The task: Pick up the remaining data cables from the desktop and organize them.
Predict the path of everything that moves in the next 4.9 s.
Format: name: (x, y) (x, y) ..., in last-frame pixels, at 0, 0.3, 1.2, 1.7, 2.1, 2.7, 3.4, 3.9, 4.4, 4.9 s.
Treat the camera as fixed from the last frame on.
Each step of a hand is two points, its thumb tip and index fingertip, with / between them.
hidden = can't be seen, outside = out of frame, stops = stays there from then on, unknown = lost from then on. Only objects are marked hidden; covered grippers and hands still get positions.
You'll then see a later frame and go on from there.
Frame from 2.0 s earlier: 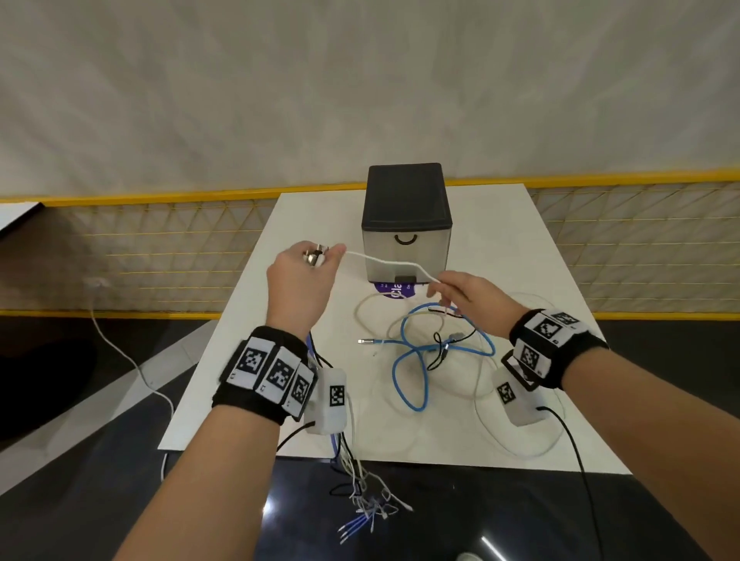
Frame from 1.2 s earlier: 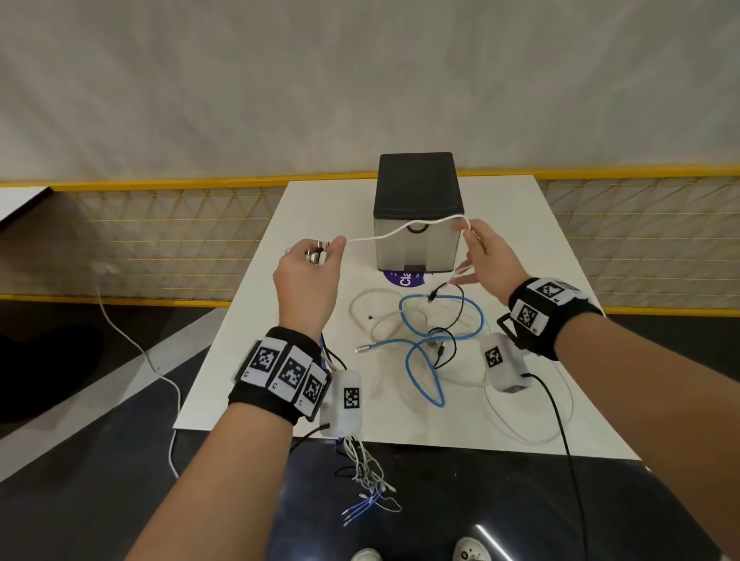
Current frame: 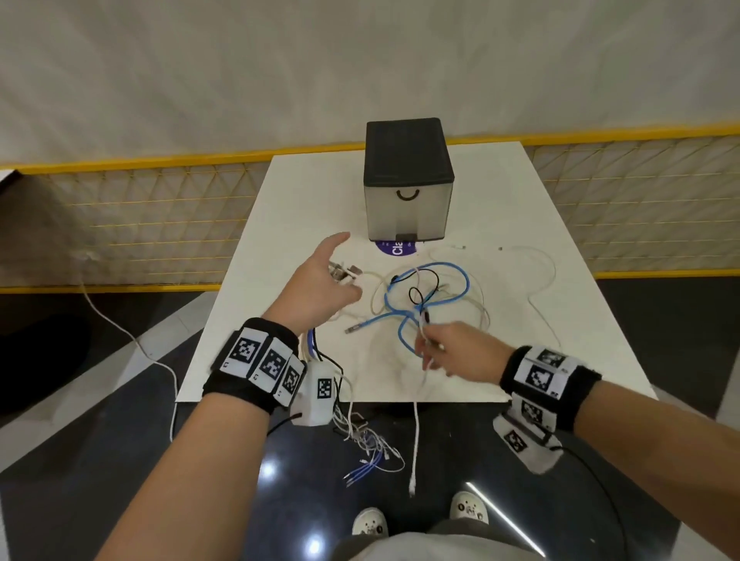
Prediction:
bundle of mixed data cables: (341, 411) (332, 421) (367, 381) (365, 384) (346, 335) (328, 334) (355, 400) (354, 401) (355, 407) (351, 393)
white data cable: (421, 335) (432, 367) (397, 402) hidden hidden hidden hidden hidden hidden hidden
off-white data cable: (375, 295) (375, 295) (375, 295) (375, 295) (375, 295) (371, 255) (293, 213) (308, 220) (392, 216) (373, 238)
left hand: (359, 286)/(356, 235) (358, 318)/(372, 241) (393, 254)/(386, 271) (369, 244)/(364, 274) (320, 198)/(319, 229) (356, 241)/(349, 237) (369, 254)/(385, 246) (388, 273)/(402, 270) (381, 285)/(390, 286) (329, 231)/(327, 212)
right hand: (425, 343)/(419, 352) (430, 389)/(450, 407) (349, 338)/(346, 325) (349, 342)/(347, 340) (396, 318)/(388, 287) (386, 235)/(376, 222) (416, 217)/(405, 210) (368, 200)/(372, 210) (389, 147)/(380, 147) (403, 184)/(401, 193)

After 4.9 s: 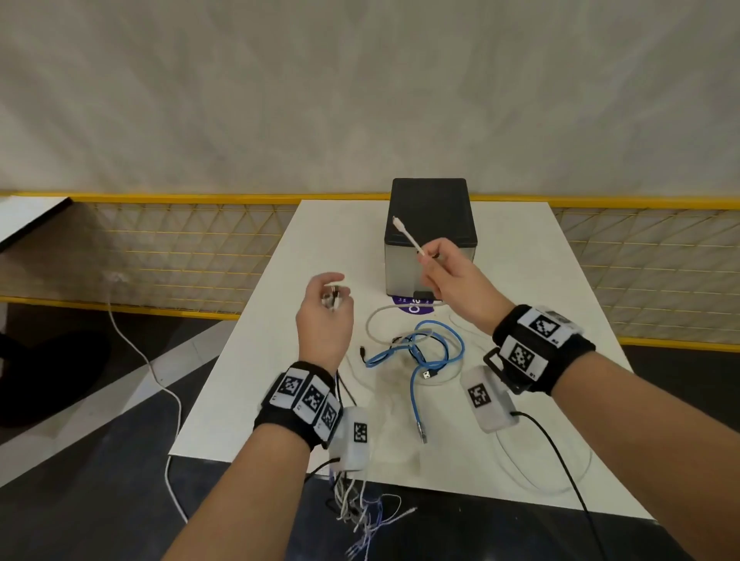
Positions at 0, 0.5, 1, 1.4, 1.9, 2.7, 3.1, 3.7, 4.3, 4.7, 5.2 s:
bundle of mixed data cables: (349, 480) (354, 453) (364, 459) (350, 463) (353, 458) (350, 475) (338, 485) (334, 513) (326, 433) (315, 444) (296, 472)
off-white data cable: (387, 308) (386, 319) (401, 331) (415, 282) (420, 274) (410, 269) (383, 282) (382, 337) (420, 334) (357, 436) (349, 506)
left hand: (343, 295)/(342, 276) (341, 234)/(352, 256) (369, 245)/(372, 265) (370, 271)/(363, 291) (402, 270)/(390, 279) (361, 241)/(364, 258) (291, 231)/(299, 254) (340, 279)/(344, 296) (344, 292)/(342, 313) (368, 317)/(363, 333) (379, 379)/(371, 381)
right hand: (422, 256)/(420, 264) (414, 332)/(423, 355) (410, 326)/(433, 349) (447, 287)/(464, 302) (433, 278)/(444, 292) (440, 278)/(438, 289) (474, 312)/(470, 326) (459, 288)/(439, 280) (479, 312)/(471, 308) (416, 439)/(418, 466) (402, 463)/(430, 454)

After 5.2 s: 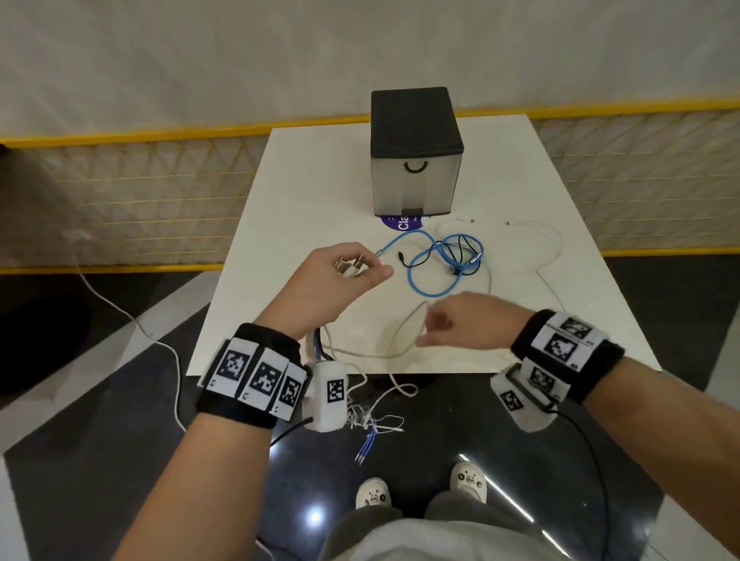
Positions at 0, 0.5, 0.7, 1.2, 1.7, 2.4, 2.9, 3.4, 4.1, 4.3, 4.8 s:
bundle of mixed data cables: (323, 350) (375, 296) (379, 297) (356, 310) (325, 319) (342, 339) (371, 340) (367, 326) (387, 286) (375, 276) (356, 260)
off-white data cable: (382, 354) (428, 383) (422, 322) (417, 350) (382, 344) hidden hidden hidden hidden hidden hidden
black data cable: (454, 253) (454, 253) (454, 253) (454, 253) (454, 253) (454, 253) (454, 253) (421, 246) (434, 216) (428, 202) (435, 154)
left hand: (391, 262)/(381, 268) (379, 136)/(378, 163) (369, 107)/(368, 142) (330, 116)/(329, 150) (302, 133)/(300, 162) (345, 186)/(348, 211) (367, 226)/(369, 240) (349, 228)/(349, 239) (371, 171)/(380, 180) (341, 144)/(356, 151) (287, 145)/(306, 152)
right hand: (413, 342)/(435, 336) (362, 315)/(370, 322) (384, 344)/(385, 344) (385, 408)/(373, 399) (424, 386)/(411, 352) (394, 409)/(380, 403) (449, 300)/(439, 304) (419, 261)/(417, 262) (416, 257)/(413, 264) (423, 245)/(424, 253) (456, 168)/(451, 167)

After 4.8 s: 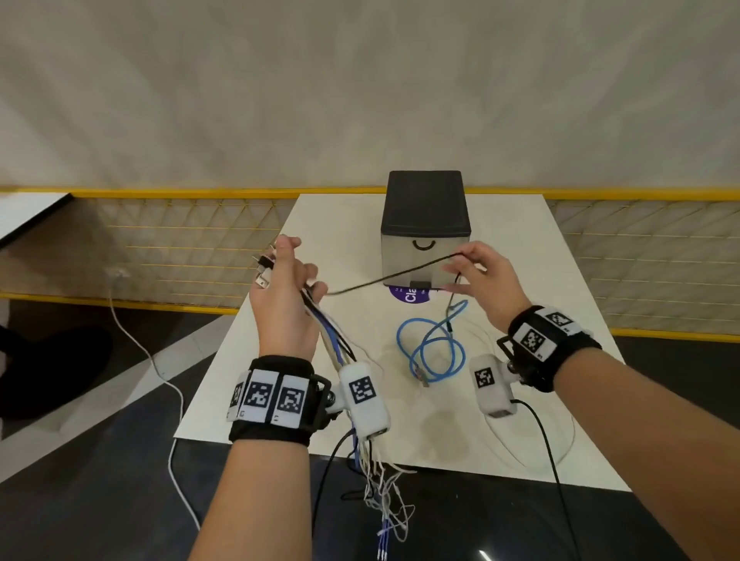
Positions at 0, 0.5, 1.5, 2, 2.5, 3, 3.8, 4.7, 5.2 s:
bundle of mixed data cables: (341, 349) (371, 455) (340, 422) (347, 446) (326, 435) (335, 438) (374, 421) (362, 407) (350, 357)
black data cable: (410, 270) (435, 333) (387, 399) (342, 434) (335, 440) (346, 413) hidden (379, 396) (368, 385)
blue data cable: (432, 345) (432, 345) (432, 345) (432, 345) (432, 345) (427, 338) (406, 370) (433, 386) (400, 370)
left hand: (286, 238)/(302, 244) (433, 284)/(420, 292) (375, 309)/(367, 298) (387, 331)/(384, 340) (327, 307)/(327, 319) (331, 320)/(333, 329) (407, 322)/(396, 317) (388, 296)/(382, 287) (310, 220)/(325, 239)
right hand: (454, 258)/(448, 258) (421, 273)/(405, 231) (419, 437)/(404, 411) (328, 428)/(325, 424) (418, 458)/(381, 428) (415, 370)/(422, 370) (417, 321)/(416, 308) (418, 289)/(402, 293) (406, 369)/(397, 384)

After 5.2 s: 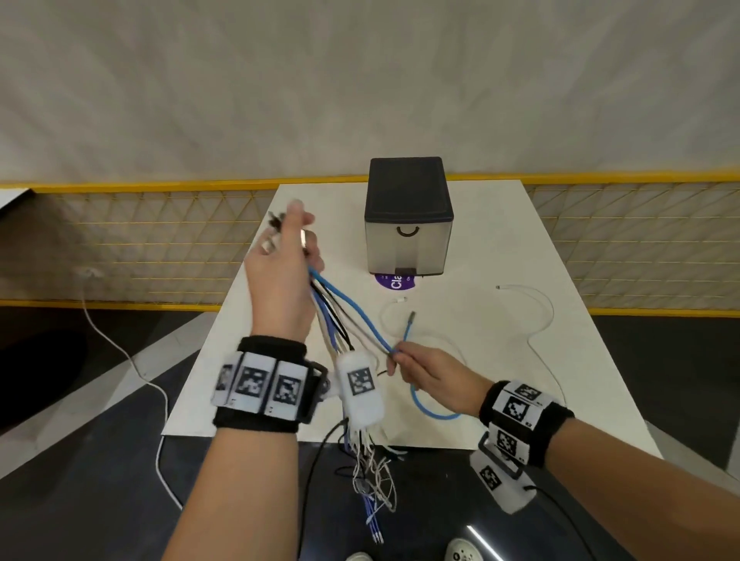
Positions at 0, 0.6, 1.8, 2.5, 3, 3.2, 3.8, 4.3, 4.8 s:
bundle of mixed data cables: (341, 341) (322, 369) (323, 390) (289, 390) (284, 415) (287, 414) (299, 398) (306, 400) (317, 407)
black data cable: (361, 367) (347, 351) hidden hidden hidden hidden hidden hidden hidden
blue data cable: (391, 352) (398, 282) (351, 360) (351, 312) (324, 419) (318, 435) (337, 400) (351, 430) (322, 396)
left hand: (295, 205)/(312, 223) (343, 239)/(335, 261) (379, 295)/(375, 262) (329, 282)/(325, 290) (334, 337)/(352, 307) (338, 315)/(345, 312) (322, 280)/(314, 285) (334, 288)/(327, 289) (347, 301)/(339, 305)
right hand: (397, 352)/(388, 367) (406, 288)/(403, 303) (379, 299)/(373, 303) (400, 337)/(397, 350) (376, 456)/(388, 461) (409, 428)/(419, 438) (397, 376)/(393, 373) (425, 409)/(385, 412) (376, 366)/(377, 349)

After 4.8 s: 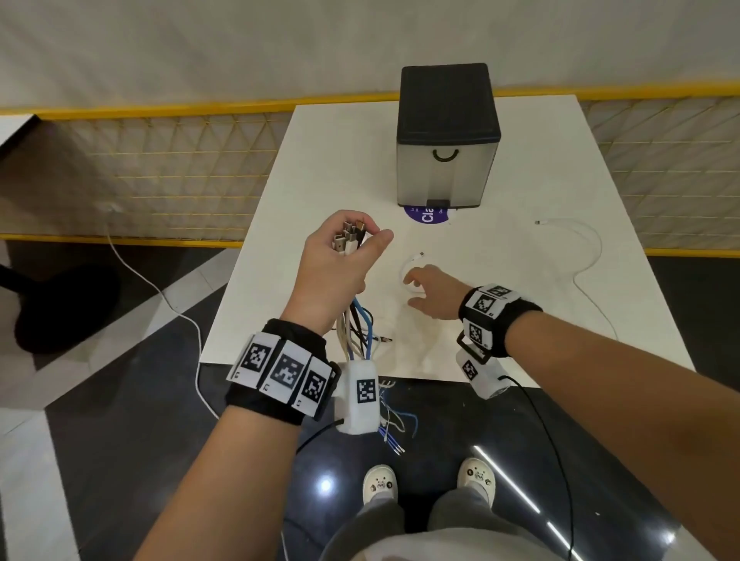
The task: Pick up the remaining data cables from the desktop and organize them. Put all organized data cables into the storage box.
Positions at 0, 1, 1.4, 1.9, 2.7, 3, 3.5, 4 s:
bundle of mixed data cables: (355, 341) (393, 304) (394, 349) (383, 335) (429, 374) (407, 370) (448, 375) (497, 371)
blue data cable: (368, 330) (404, 287) (405, 350) (395, 324) (445, 370) (421, 390) (467, 376) (494, 398)
thin white data cable: (601, 315) (514, 408) (469, 307) (493, 331) (552, 388) (542, 346) (474, 433) hidden
left hand: (386, 230)/(377, 233) (407, 174)/(407, 176) (476, 276)/(476, 250) (403, 198)/(396, 214) (507, 274)/(505, 281) (472, 314)/(474, 246) (520, 254)/(517, 246) (525, 203)/(544, 200)
right hand: (408, 302)/(408, 285) (462, 339)/(464, 360) (469, 306)/(466, 326) (505, 351)/(501, 371) (485, 302)/(476, 328) (485, 407)/(513, 424) (452, 343)/(447, 285) (443, 287)/(469, 320)

